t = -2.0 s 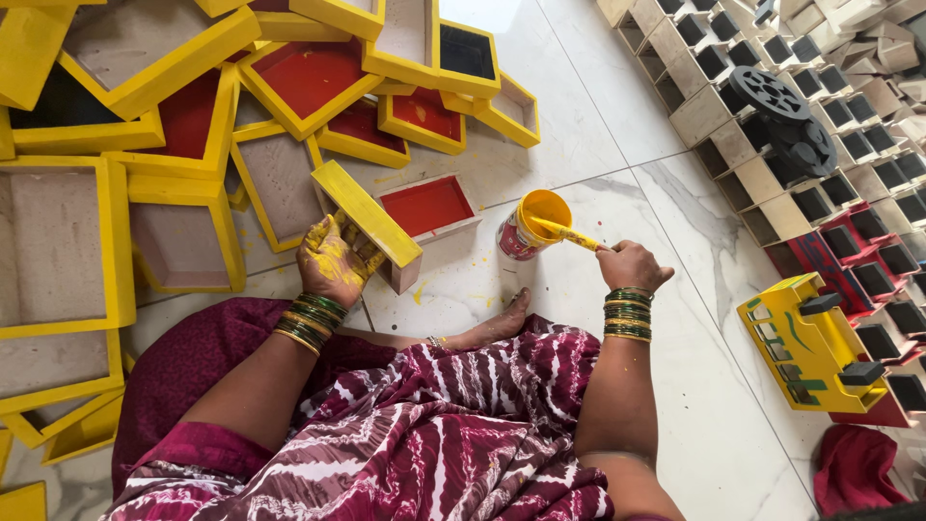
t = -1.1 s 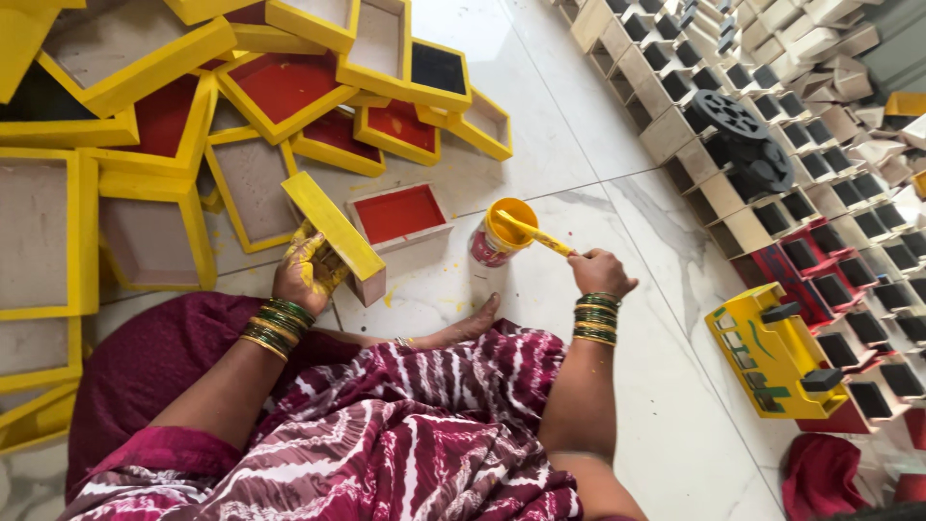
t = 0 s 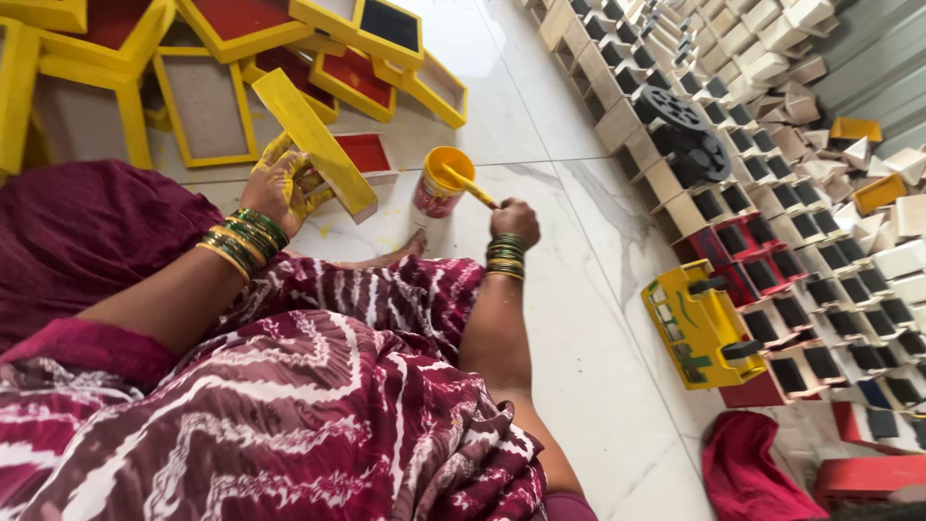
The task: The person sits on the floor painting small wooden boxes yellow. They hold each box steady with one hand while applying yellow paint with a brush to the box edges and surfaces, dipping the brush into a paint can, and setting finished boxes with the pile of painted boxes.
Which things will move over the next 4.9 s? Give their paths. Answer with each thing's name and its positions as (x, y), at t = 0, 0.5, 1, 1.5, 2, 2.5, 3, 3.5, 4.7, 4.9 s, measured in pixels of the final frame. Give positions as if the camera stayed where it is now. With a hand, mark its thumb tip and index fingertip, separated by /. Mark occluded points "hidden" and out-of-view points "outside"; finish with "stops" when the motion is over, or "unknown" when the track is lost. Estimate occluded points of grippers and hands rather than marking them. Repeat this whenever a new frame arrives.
wooden box with partly yellow sides: (314, 146) (334, 128) (296, 163) (303, 181) (304, 188) (304, 190) (307, 185) (311, 172) (316, 167) (325, 170)
paintbrush covered in yellow paint: (472, 188) (464, 187) (472, 198) (478, 205) (474, 212) (478, 209) (482, 210) (500, 216) (357, 138) (352, 134)
left hand: (302, 155)/(301, 130) (313, 135)/(319, 117) (274, 167)/(283, 160) (277, 185)/(283, 174) (273, 194)/(280, 185) (274, 196)/(284, 184) (282, 191)/(290, 179) (299, 177)/(302, 166) (311, 159)/(311, 129) (319, 166)/(318, 142)
right hand: (495, 202)/(499, 201) (479, 189)/(479, 193) (498, 220)/(498, 217) (509, 238)/(512, 237) (501, 237)/(508, 236) (502, 240)/(510, 242) (504, 240)/(514, 242) (511, 242)/(522, 246) (397, 191)/(393, 164) (390, 183)/(384, 155)

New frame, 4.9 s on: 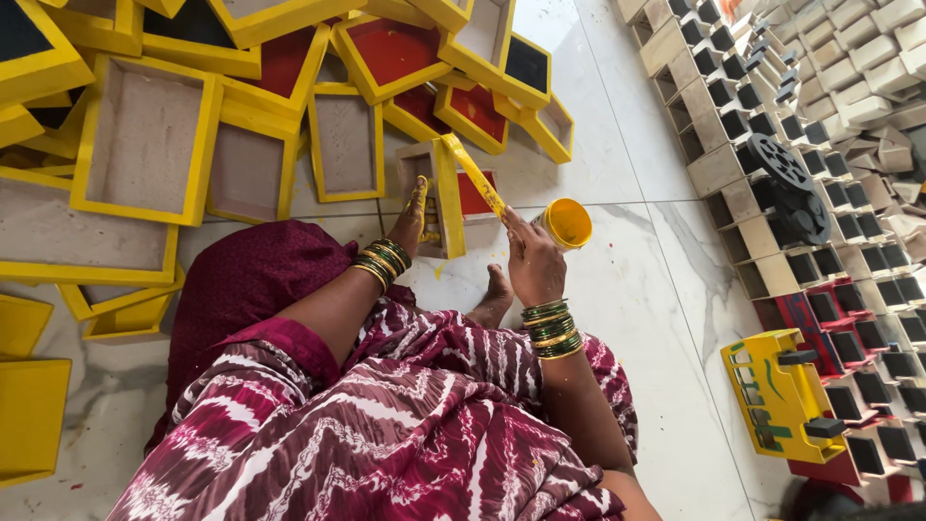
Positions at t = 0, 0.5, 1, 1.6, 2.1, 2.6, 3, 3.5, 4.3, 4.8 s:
wooden box with partly yellow sides: (431, 198) (436, 195) (439, 205) (437, 204) (436, 205) (430, 199) (417, 185) (415, 197) (409, 198) (407, 192)
paintbrush covered in yellow paint: (480, 181) (502, 206) (489, 226) (486, 236) (504, 214) (484, 242) (513, 249) (524, 236) (509, 240) (504, 238)
left hand: (428, 196)/(425, 169) (422, 179)/(430, 165) (438, 209)/(436, 167) (424, 188)/(432, 171) (419, 183)/(433, 175) (409, 189)/(421, 165) (394, 171)/(408, 158) (378, 170)/(416, 174) (406, 186)/(422, 188) (419, 202)/(417, 190)
right hand: (512, 234)/(510, 205) (540, 256)/(538, 232) (526, 267)/(523, 246) (517, 277)/(514, 254) (533, 268)/(533, 237) (513, 296)/(513, 263) (540, 306)/(548, 286) (526, 293)/(530, 282) (517, 295)/(524, 282) (515, 295)/(522, 281)

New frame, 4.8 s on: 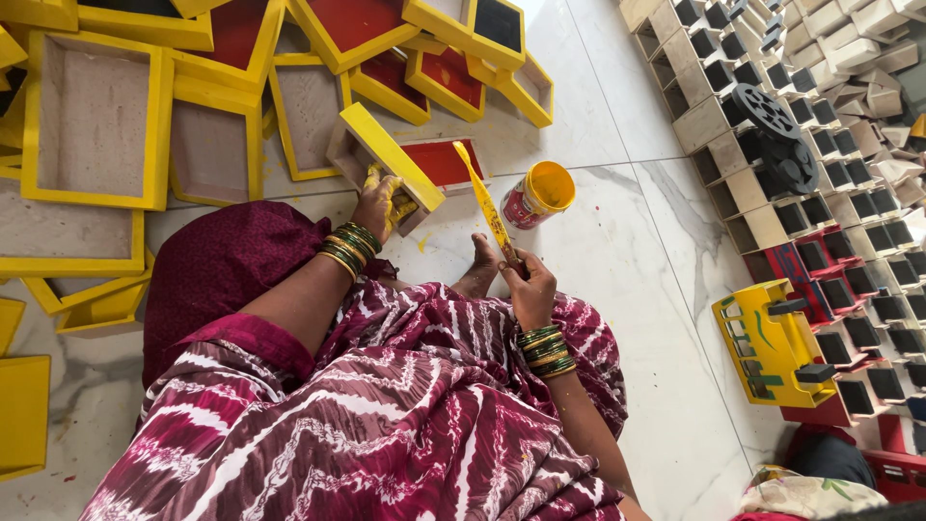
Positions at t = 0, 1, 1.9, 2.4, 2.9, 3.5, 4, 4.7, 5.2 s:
wooden box with partly yellow sides: (385, 166) (386, 165) (397, 166) (397, 165) (400, 162) (387, 156) (378, 168) (382, 148) (380, 143)
paintbrush covered in yellow paint: (488, 207) (472, 202) (459, 221) (474, 196) (460, 243) (463, 250) (515, 214) (483, 227) (459, 244)
left hand: (398, 176)/(396, 164) (399, 190)/(411, 161) (405, 188)/(417, 151) (403, 182)/(413, 160) (404, 180)/(402, 143) (368, 148)/(385, 144) (354, 145)/(388, 146) (413, 179)/(406, 154) (398, 174)/(399, 141)
right hand: (502, 263)/(509, 250) (498, 262)/(499, 231) (499, 275)/(490, 242) (510, 255)/(507, 220) (500, 294)/(495, 266) (501, 306)/(497, 271) (516, 284)/(522, 268) (497, 289)/(508, 255) (491, 305)/(489, 265)

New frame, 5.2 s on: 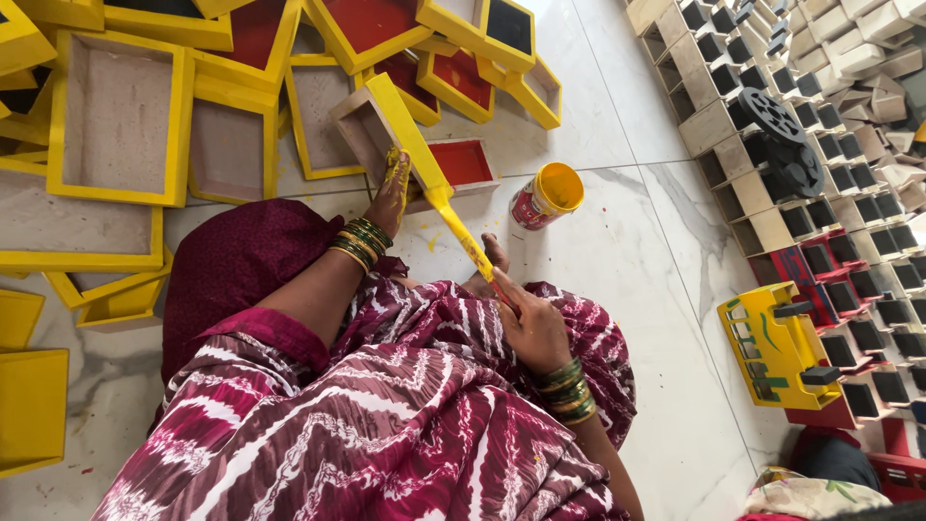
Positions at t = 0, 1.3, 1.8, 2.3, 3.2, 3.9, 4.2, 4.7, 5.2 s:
wooden box with partly yellow sides: (391, 143) (399, 147) (406, 149) (416, 155) (420, 161) (419, 161) (403, 149) (396, 148) (395, 162)
paintbrush covered in yellow paint: (469, 243) (481, 248) (519, 242) (500, 222) (463, 167) (468, 201) (496, 241) (482, 241) (515, 219)
left hand: (408, 174)/(409, 141) (410, 176)/(409, 139) (404, 159)/(408, 138) (419, 175)/(428, 149) (424, 183)/(429, 147) (421, 176)/(418, 139) (408, 170)/(400, 130) (392, 152)/(392, 123) (339, 130)/(395, 128)
right hand: (501, 304)/(499, 265) (509, 302)/(510, 263) (540, 298)/(548, 262) (526, 286)/(533, 253) (491, 221)/(490, 188) (504, 252)/(502, 223) (536, 289)/(531, 261) (519, 289)/(515, 259) (528, 278)/(539, 253)

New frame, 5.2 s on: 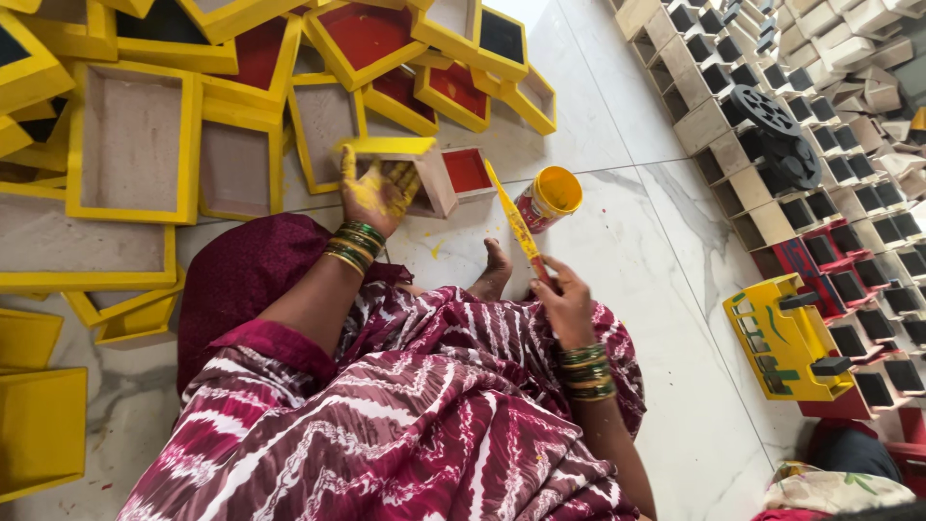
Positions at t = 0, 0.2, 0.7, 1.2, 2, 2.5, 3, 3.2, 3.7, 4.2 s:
wooden box with partly yellow sides: (396, 174) (405, 180) (400, 188) (403, 185) (402, 183) (403, 184) (399, 191) (401, 193) (413, 195) (415, 199)
paintbrush covered in yellow paint: (517, 223) (509, 224) (505, 226) (468, 217) (482, 239) (485, 242) (581, 215) (574, 210) (556, 213) (560, 214)
left hand: (341, 145)/(395, 141) (345, 152)/(400, 149) (355, 155)/(406, 153) (370, 158)/(423, 157) (375, 156)/(425, 156) (370, 159)/(424, 157) (364, 163)/(407, 164) (365, 165)/(407, 169) (375, 169)/(420, 172) (375, 169)/(420, 174)
right hand: (532, 281)/(542, 255) (522, 284)/(528, 261) (515, 285)/(526, 257) (495, 282)/(498, 246) (520, 294)/(519, 263) (520, 293)/(518, 264) (591, 245)/(598, 235) (579, 214)/(593, 212) (575, 206)/(563, 209) (586, 208)/(576, 206)

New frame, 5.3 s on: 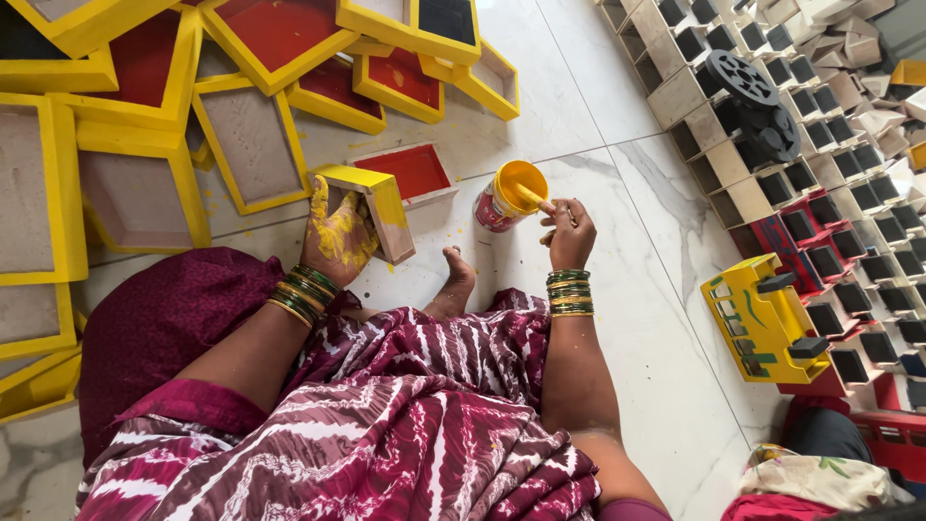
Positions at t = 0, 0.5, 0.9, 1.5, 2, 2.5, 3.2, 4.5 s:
paintbrush covered in yellow paint: (538, 201) (539, 201) (548, 205) (536, 211) (539, 202) (541, 202) (544, 208) (457, 200)
left hand: (316, 180)/(370, 182) (316, 180)/(370, 179) (316, 181)/(368, 180) (314, 181)/(369, 180) (312, 180)/(369, 178) (312, 181)/(368, 179) (309, 171)/(368, 169) (315, 163)/(370, 162)
right hand: (562, 202)/(553, 201) (568, 201)/(555, 209) (578, 200)/(565, 211) (577, 200)/(565, 214) (577, 199)/(564, 211) (577, 199)/(563, 211) (601, 218)/(576, 223) (542, 255)/(529, 241)

